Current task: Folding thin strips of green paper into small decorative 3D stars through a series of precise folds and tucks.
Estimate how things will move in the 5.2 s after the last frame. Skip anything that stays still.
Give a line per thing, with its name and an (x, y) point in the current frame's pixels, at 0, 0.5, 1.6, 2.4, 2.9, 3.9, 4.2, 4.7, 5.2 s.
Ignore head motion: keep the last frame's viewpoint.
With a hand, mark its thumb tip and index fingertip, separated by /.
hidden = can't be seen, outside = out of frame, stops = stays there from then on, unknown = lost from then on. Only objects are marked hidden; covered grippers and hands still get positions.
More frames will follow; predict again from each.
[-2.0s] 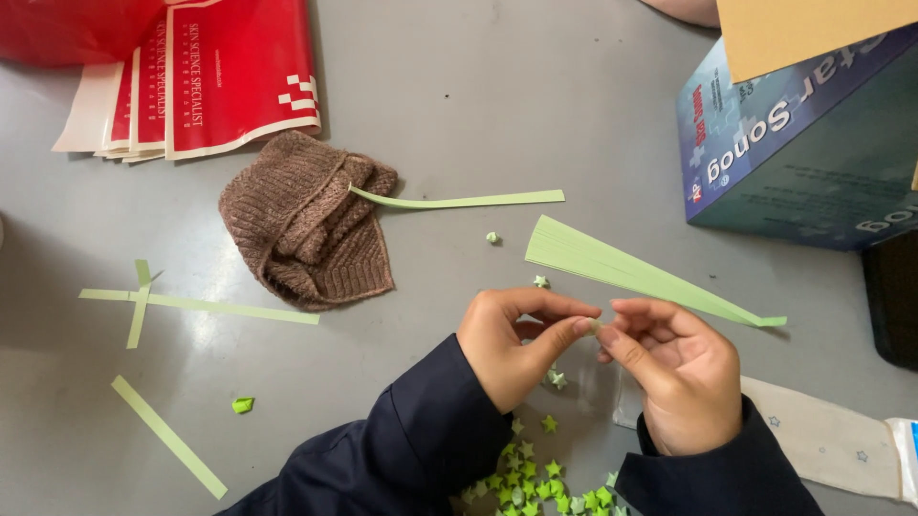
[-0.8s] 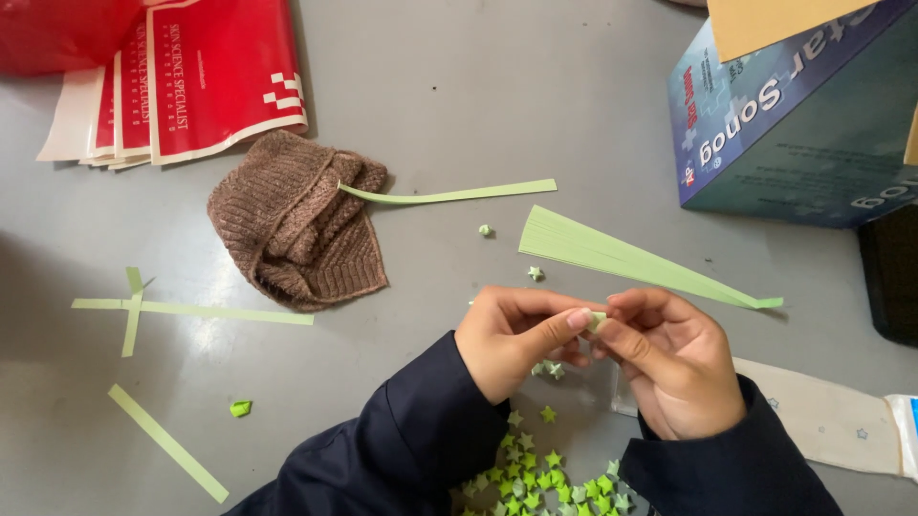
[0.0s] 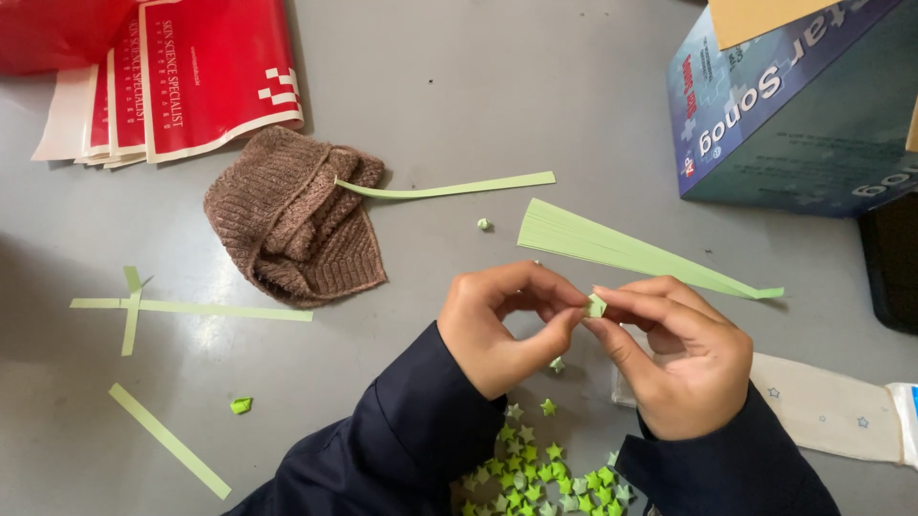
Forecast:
pale green paper star: (595, 305) (584, 316) (590, 320) (594, 318) (604, 317) (601, 323) (597, 326) (617, 334) (611, 337)
left hand: (576, 315)/(582, 306) (574, 322)/(568, 321) (587, 313)/(565, 320) (589, 321)/(582, 287) (581, 314)/(586, 310) (573, 310)/(581, 317) (568, 311)/(575, 320) (586, 323)/(585, 326) (585, 330)/(591, 335)
right hand: (589, 320)/(596, 290) (579, 328)/(587, 302) (583, 321)/(595, 302) (585, 324)/(597, 303) (587, 333)/(611, 300) (582, 338)/(604, 308) (578, 337)/(597, 312) (606, 355)/(621, 326) (597, 358)/(612, 330)

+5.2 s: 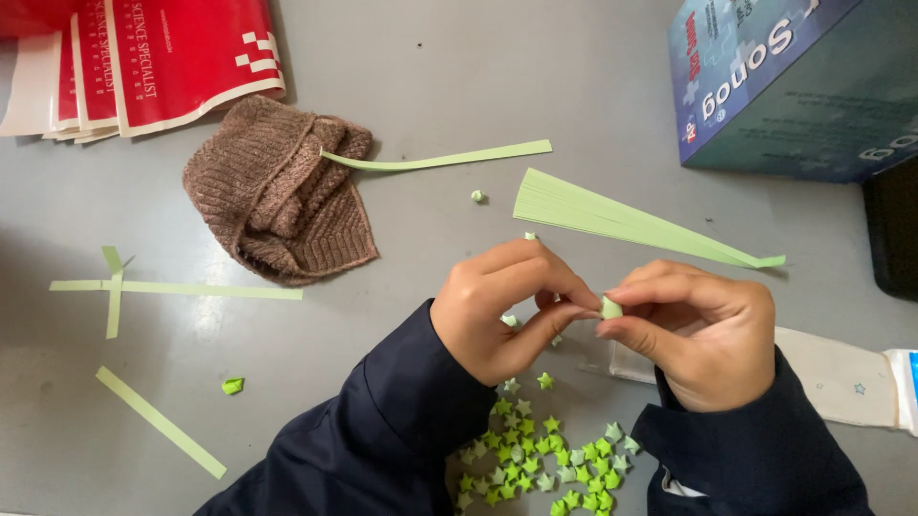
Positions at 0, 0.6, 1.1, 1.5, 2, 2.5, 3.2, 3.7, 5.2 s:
bundle of green paper strips: (631, 224) (631, 224) (631, 224) (631, 224) (631, 224) (631, 224) (631, 224) (631, 224) (675, 241)
left hand: (585, 301)/(591, 307) (582, 301)/(586, 305) (588, 302)/(591, 306) (592, 313)/(596, 314) (581, 309)/(588, 314) (599, 318)/(599, 321) (589, 314)/(590, 316) (560, 281)/(569, 283) (720, 249)/(722, 248)
right hand: (596, 331)/(612, 302) (590, 337)/(609, 303) (620, 341)/(619, 308) (607, 342)/(623, 312) (597, 343)/(614, 312) (617, 345)/(624, 311) (599, 342)/(612, 314) (598, 316)/(603, 293) (770, 258)/(776, 247)

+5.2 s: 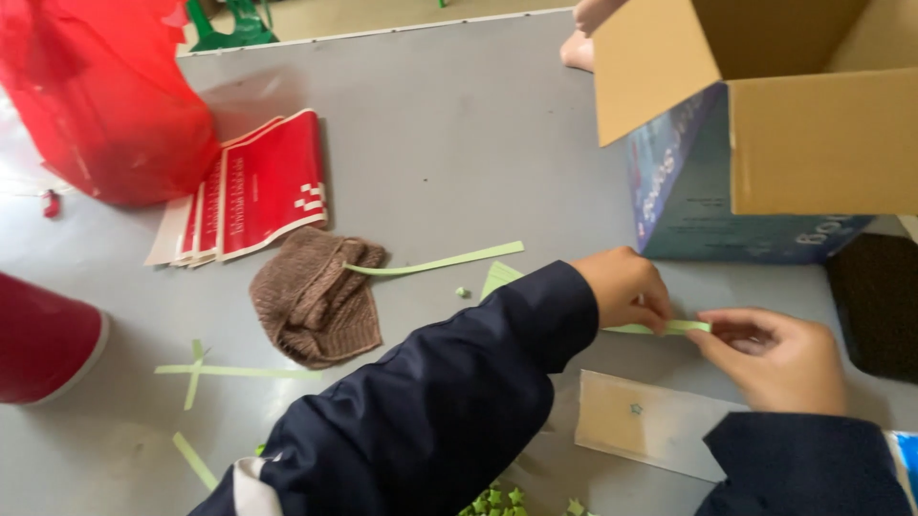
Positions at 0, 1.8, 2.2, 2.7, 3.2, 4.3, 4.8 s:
bundle of green paper strips: (610, 318) (588, 310) stops
green paper strip with bent tip: (436, 262) (437, 230) (614, 294) (622, 304) (643, 332) (603, 305) (603, 305)
green paper strip: hidden (456, 227) (609, 297) (630, 304) (493, 282) (504, 338) (537, 360)
left hand: (658, 325)/(662, 324) (424, 218)/(430, 204) (608, 285)/(603, 278) (615, 309)/(621, 295) (477, 180)/(465, 174) (501, 342)/(491, 326) (491, 364)/(524, 353)
right hand: (692, 331)/(701, 321) (613, 314)/(619, 306) (614, 323)/(621, 307) (629, 307)/(629, 318) (594, 350)/(584, 353) (581, 321)/(572, 346) (535, 355)/(541, 363)

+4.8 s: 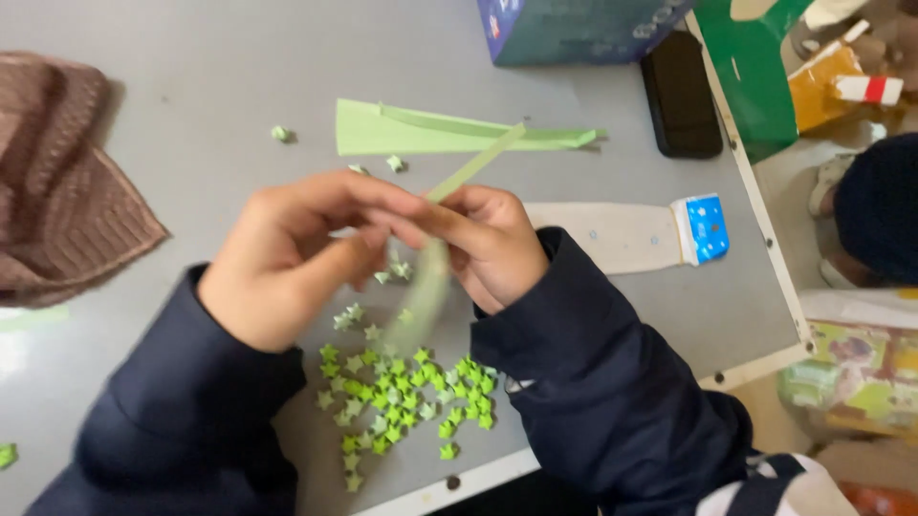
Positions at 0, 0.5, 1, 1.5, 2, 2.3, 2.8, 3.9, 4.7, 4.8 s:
green paper strip: (427, 215) (413, 212) (320, 174) (316, 168) (344, 206) (337, 205) (400, 204) (423, 208) (435, 206) (437, 207)
left hand: (372, 235)/(419, 209) (403, 235)/(404, 235) (321, 170)/(334, 172) (308, 165)/(331, 170) (388, 209)/(398, 197) (395, 209)/(419, 203) (369, 200)/(378, 254) (394, 207)/(393, 224) (396, 217)/(399, 219) (398, 218)/(401, 226)
right hand: (416, 209)/(423, 219) (431, 218)/(430, 232) (444, 245)/(446, 189) (465, 203)/(459, 184) (439, 228)/(429, 208) (466, 197)/(456, 191) (436, 238)/(425, 229) (428, 225)/(426, 227) (431, 226)/(439, 225) (429, 228)/(435, 223)

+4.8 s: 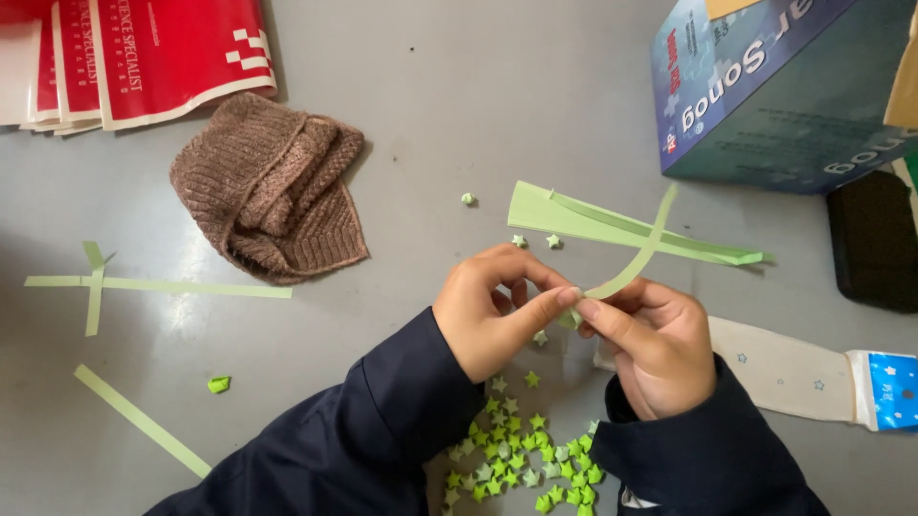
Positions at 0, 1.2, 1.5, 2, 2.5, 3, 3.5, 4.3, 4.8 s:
green paper strip: (602, 291) (607, 287) (610, 279) (602, 272) (574, 262) (568, 250) stops
left hand: (572, 293)/(570, 300) (565, 314)/(559, 320) (569, 320)/(565, 323) (569, 316)/(564, 316) (558, 289)/(555, 293) (563, 280)/(560, 288) (560, 275)/(562, 289) (565, 278)/(568, 290) (560, 273)/(561, 278)
right hand: (585, 307)/(590, 303) (583, 305)/(591, 302) (594, 298)/(598, 288) (589, 305)/(596, 287) (580, 316)/(587, 271) (565, 308)/(584, 285) (569, 302)/(589, 274) (572, 297)/(588, 284) (586, 298)/(593, 286)

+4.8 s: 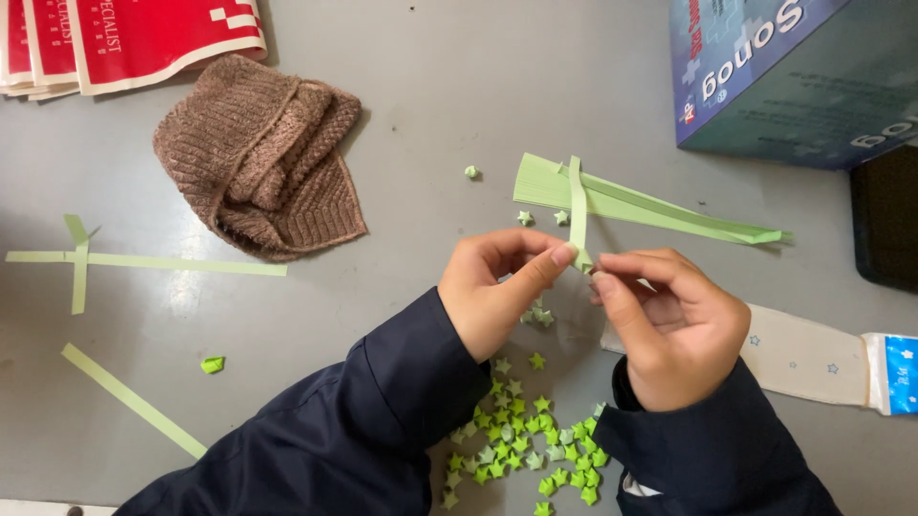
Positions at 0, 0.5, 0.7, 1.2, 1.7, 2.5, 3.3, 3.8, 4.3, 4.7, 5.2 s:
green paper strip: (578, 221) (587, 230) (593, 230) (579, 232) (576, 228) (567, 229) (586, 239) (589, 239) (605, 252) (584, 234) (564, 227)
left hand: (570, 249)/(569, 255) (582, 262)/(574, 268) (582, 260)/(578, 270) (575, 255)/(576, 272) (587, 270)/(579, 275) (585, 267)/(570, 273) (585, 279)/(573, 275) (583, 280)/(577, 279) (577, 299)/(573, 297) (569, 272)/(567, 273) (573, 263)/(566, 266)
right hand: (596, 276)/(604, 263) (576, 284)/(601, 255) (569, 280)/(596, 257) (567, 281)/(588, 252) (577, 274)/(593, 260) (599, 281)/(601, 285) (608, 292)/(609, 296) (630, 274)/(614, 279) (600, 283)/(601, 293) (595, 286)/(595, 266) (588, 286)/(591, 267)

